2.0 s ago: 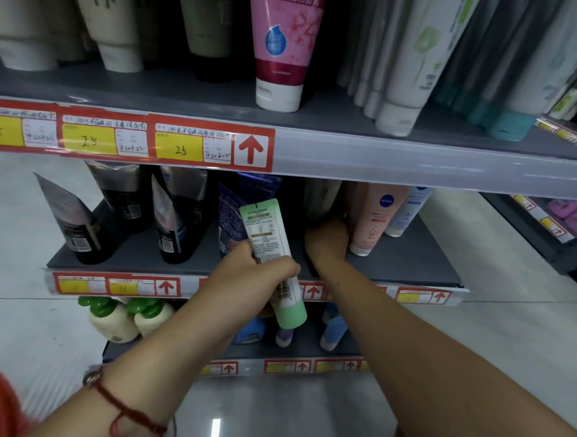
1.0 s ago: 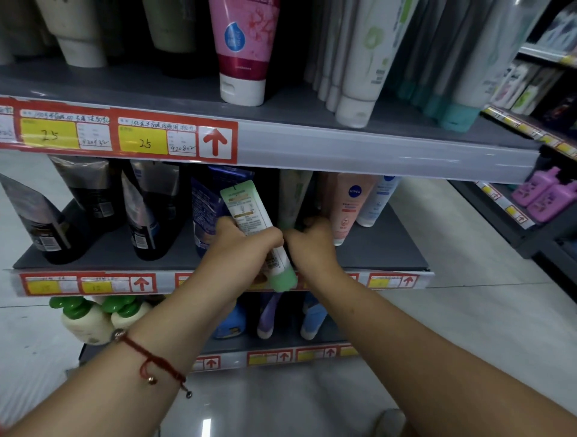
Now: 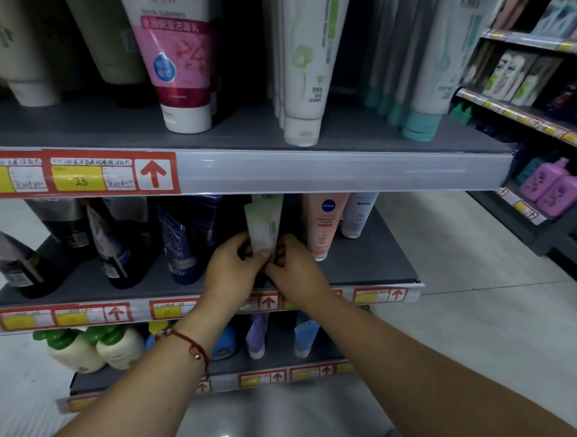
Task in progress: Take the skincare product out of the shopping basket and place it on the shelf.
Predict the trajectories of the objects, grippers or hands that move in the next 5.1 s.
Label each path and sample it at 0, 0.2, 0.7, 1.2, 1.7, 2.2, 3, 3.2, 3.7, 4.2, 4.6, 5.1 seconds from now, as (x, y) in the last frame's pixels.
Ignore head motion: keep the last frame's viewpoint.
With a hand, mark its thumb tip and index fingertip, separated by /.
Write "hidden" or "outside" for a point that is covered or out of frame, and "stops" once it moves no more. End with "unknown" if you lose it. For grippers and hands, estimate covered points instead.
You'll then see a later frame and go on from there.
dark blue Nivea Men tube: (179, 243) (179, 243) (179, 243) (181, 240) (191, 239) (171, 247) (117, 256) (122, 258) (169, 248) (203, 239) (207, 235) (202, 235)
dark blue Nivea Men tube: (204, 218) (204, 218) (204, 218) (204, 218) (221, 214) (217, 234) (203, 219) (204, 215) (198, 198) stops
left hand: (266, 250)/(262, 233) (262, 251)/(260, 238) (259, 249)/(258, 239) (194, 257)/(157, 244) (181, 245)/(169, 235) (191, 261)/(169, 242) (154, 275)/(121, 241) (155, 280)/(131, 248) (188, 272)/(167, 238) (208, 262)/(196, 244) (202, 251)/(200, 235) (162, 251)/(145, 281)
right hand: (264, 262)/(271, 248) (262, 256)/(277, 246) (266, 259)/(284, 247) (209, 252)/(219, 236) (211, 236)/(214, 228) (191, 249)/(227, 244) (195, 248)/(222, 238) (198, 244)/(222, 237) (193, 286)/(183, 253) (203, 280)/(206, 256) (207, 268)/(219, 251) (198, 264)/(216, 256)

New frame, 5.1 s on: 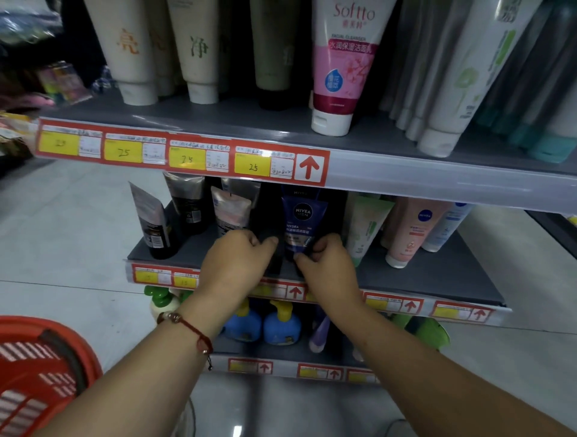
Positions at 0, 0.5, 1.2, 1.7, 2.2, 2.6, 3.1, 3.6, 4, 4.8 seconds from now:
silver and black Softto tube with blue label: (231, 214) (231, 220) (178, 227) (173, 240) (175, 238) (206, 220) (237, 225) stops
silver and black Softto tube with green label: (243, 189) (243, 189) (243, 203) (239, 209) (243, 203) (240, 187) stops
left hand: (272, 235)/(257, 259) (253, 243)/(227, 229) (202, 240)/(189, 237) (196, 256)/(185, 247) (198, 254)/(190, 239) (219, 235)/(211, 217) (230, 242)/(229, 223) (225, 238)/(222, 220) (159, 239)/(116, 242) (143, 241)/(146, 223)
right hand: (296, 252)/(312, 248) (243, 261)/(237, 230) (232, 228)/(245, 225) (221, 240)/(255, 229) (218, 226)/(245, 225) (237, 243)/(238, 222) (237, 249)/(246, 236) (238, 246)/(252, 236) (201, 282)/(206, 273) (176, 232)/(191, 214)

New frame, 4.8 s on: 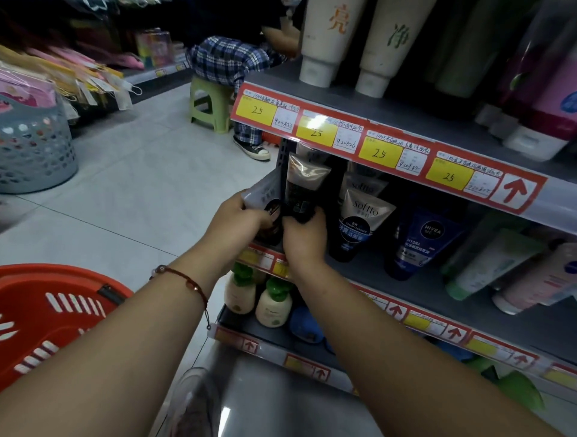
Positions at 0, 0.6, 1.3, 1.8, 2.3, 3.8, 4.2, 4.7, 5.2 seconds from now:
silver and black tube with orange label: (266, 205) (235, 195) (243, 197) (273, 200) (298, 207) (349, 226) hidden hidden hidden
silver and black tube with orange label: (304, 187) (300, 191) (300, 188) (307, 174) (307, 174) (307, 174) hidden hidden hidden
green children's cream tube: (520, 392) (520, 392) (520, 392) (520, 392) (520, 392) (520, 392) (520, 399) (518, 435) (478, 412)
left hand: (268, 222)/(271, 205) (233, 208)/(235, 186) (242, 210)/(246, 193) (279, 213)/(277, 200) (292, 217)/(293, 198) outside outside/(494, 412) outside (493, 424)/(473, 419)
right hand: (287, 218)/(301, 203) (280, 218)/(304, 209) (276, 209)/(299, 214) (283, 237)/(294, 212) (286, 235)/(299, 224) outside (519, 399)/(519, 396) (535, 424)/(501, 432) (445, 364)/(467, 373)

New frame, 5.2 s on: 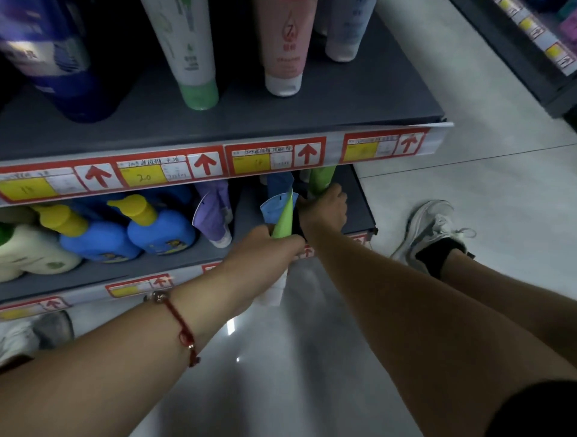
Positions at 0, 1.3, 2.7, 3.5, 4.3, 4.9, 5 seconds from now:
green children's cream tube: (280, 243) (308, 243) (330, 199) stops
light blue children's cream tube: (274, 210) (274, 210) (282, 215) (262, 225) (237, 240) stops
left hand: (304, 245)/(296, 247) (327, 244)/(320, 243) (279, 210)/(271, 198) (295, 249)/(275, 222) (261, 260)/(252, 244) (257, 255)/(247, 236) (258, 256)/(249, 234)
right hand: (298, 197)/(325, 194) (315, 193)/(317, 191) (316, 223)/(330, 213) (257, 274)/(261, 248) (267, 204)/(274, 196) (270, 215)/(283, 209) (274, 208)/(283, 208)

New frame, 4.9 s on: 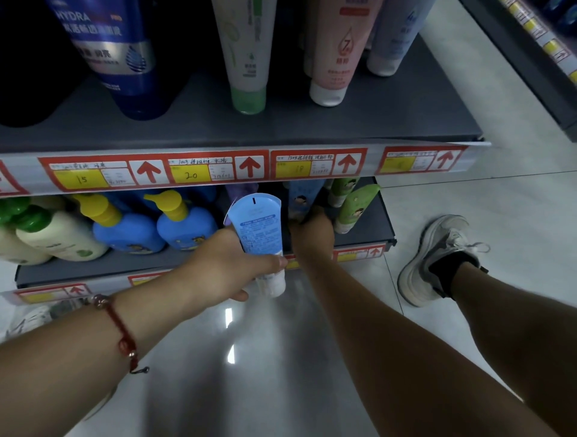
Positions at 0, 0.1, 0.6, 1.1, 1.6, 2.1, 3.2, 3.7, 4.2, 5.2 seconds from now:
light blue children's cream tube: (261, 239) (263, 238) (283, 238) (305, 218) (313, 217) (310, 216) stops
purple children's cream tube: (239, 216) (239, 216) (239, 216) (239, 216) (239, 216) (239, 216) (237, 219) (230, 246) (185, 249) (185, 253)
purple children's cream tube: (241, 190) (241, 190) (241, 190) (241, 190) (241, 190) (241, 190) (241, 190) (241, 190) (241, 190) (247, 209)
left hand: (286, 258)/(276, 239) (287, 259)/(278, 237) (307, 256)/(298, 240) (325, 231)/(305, 218) (330, 234)/(308, 212) (311, 226)/(305, 215) (236, 211)/(222, 211) (220, 237)/(221, 225) (210, 264)/(197, 248) (206, 264)/(194, 249)
right hand: (290, 218)/(303, 214) (294, 213)/(304, 213) (293, 216)/(297, 212) (313, 259)/(302, 244) (309, 235)/(315, 230) (308, 241)/(312, 235) (244, 256)/(255, 246) (230, 269)/(232, 252) (252, 258)/(259, 240) (236, 234)/(258, 224)

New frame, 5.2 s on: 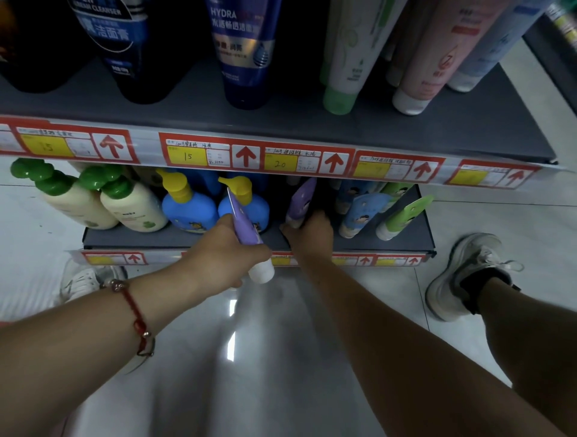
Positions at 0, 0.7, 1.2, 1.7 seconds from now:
purple children's cream tube: (249, 236) (264, 232) (292, 217) (291, 213)
purple children's cream tube: (300, 203) (295, 193) (298, 187) (298, 187)
left hand: (270, 249)/(257, 234) (283, 244)/(265, 229) (313, 238)/(296, 218) (304, 224)/(291, 223)
right hand: (283, 226)/(303, 219) (287, 211)/(301, 208) (293, 251)/(290, 233) (286, 235)/(300, 221)

